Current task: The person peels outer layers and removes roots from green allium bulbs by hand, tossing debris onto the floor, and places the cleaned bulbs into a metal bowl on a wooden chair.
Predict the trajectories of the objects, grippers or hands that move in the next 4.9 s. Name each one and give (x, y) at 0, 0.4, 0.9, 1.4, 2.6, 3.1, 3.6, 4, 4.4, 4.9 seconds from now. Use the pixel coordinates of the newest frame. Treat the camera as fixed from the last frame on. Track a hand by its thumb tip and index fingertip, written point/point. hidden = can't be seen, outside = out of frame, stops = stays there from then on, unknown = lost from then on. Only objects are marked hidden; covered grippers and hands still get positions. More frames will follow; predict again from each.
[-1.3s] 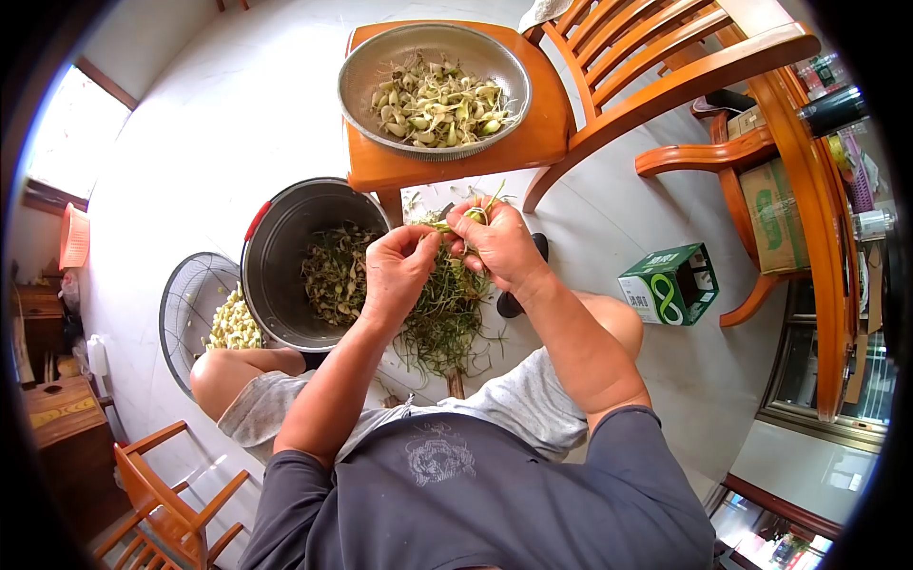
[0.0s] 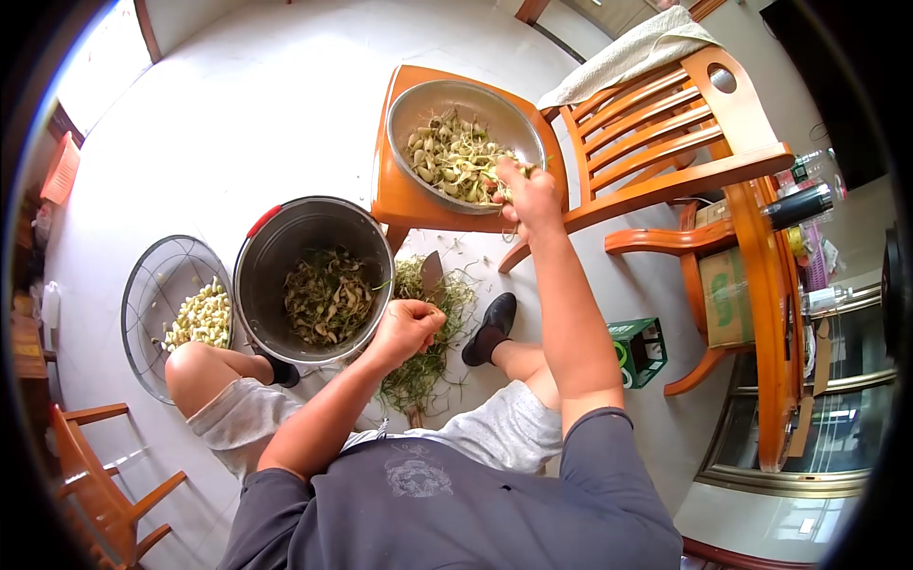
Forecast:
small bunch of green allium bulbs: (511, 182) (511, 173) (523, 180) hidden (490, 189) (514, 177) (523, 183) (512, 204) (504, 228) (497, 245)
left hand: (444, 315)/(443, 324) (441, 326)/(438, 336) (435, 321)/(433, 329) (439, 347)/(426, 344) (473, 186)/(476, 185) (453, 146)/(449, 150) (461, 323)/(465, 307) (516, 224)/(511, 232) (493, 233)/(494, 241) (486, 249)/(481, 258)
right hand: (501, 160)/(504, 168) (498, 147)/(495, 162) (511, 155)/(509, 159) (453, 184)/(469, 181) (476, 198)/(477, 193) (507, 157)/(501, 171) (521, 154)/(510, 162) (538, 170)/(503, 176) (522, 223)/(508, 209) (514, 240)/(507, 237)

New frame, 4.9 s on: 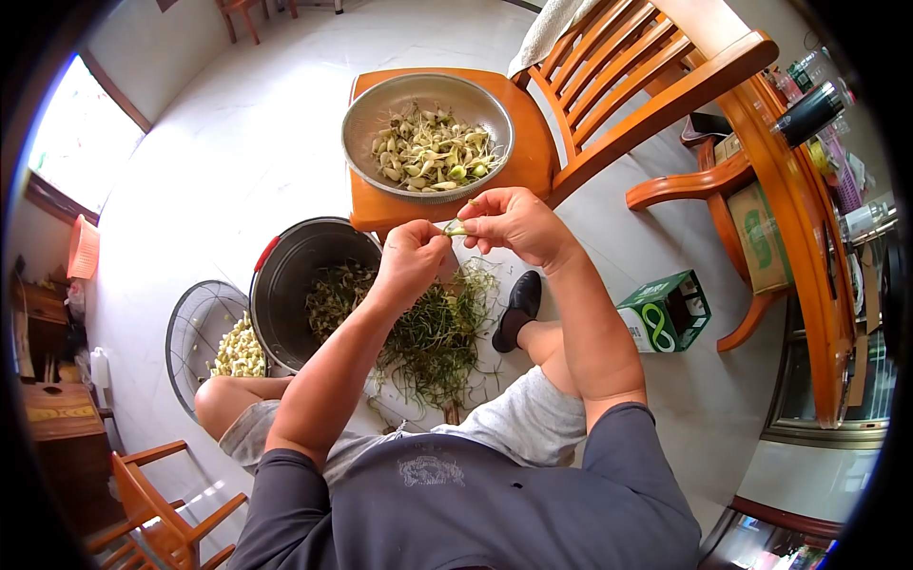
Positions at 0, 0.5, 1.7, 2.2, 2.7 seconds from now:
small bunch of green allium bulbs: (456, 229) (453, 219) (447, 167) (443, 159) (446, 144)
left hand: (449, 237)/(447, 246) (446, 227)/(441, 231) (463, 183)/(450, 180) (447, 182)/(438, 188) (435, 170)/(435, 177)
right hand: (469, 220)/(464, 219) (459, 220)/(458, 216) (497, 138)/(457, 153) (499, 128)/(454, 144) (497, 114)/(456, 130)

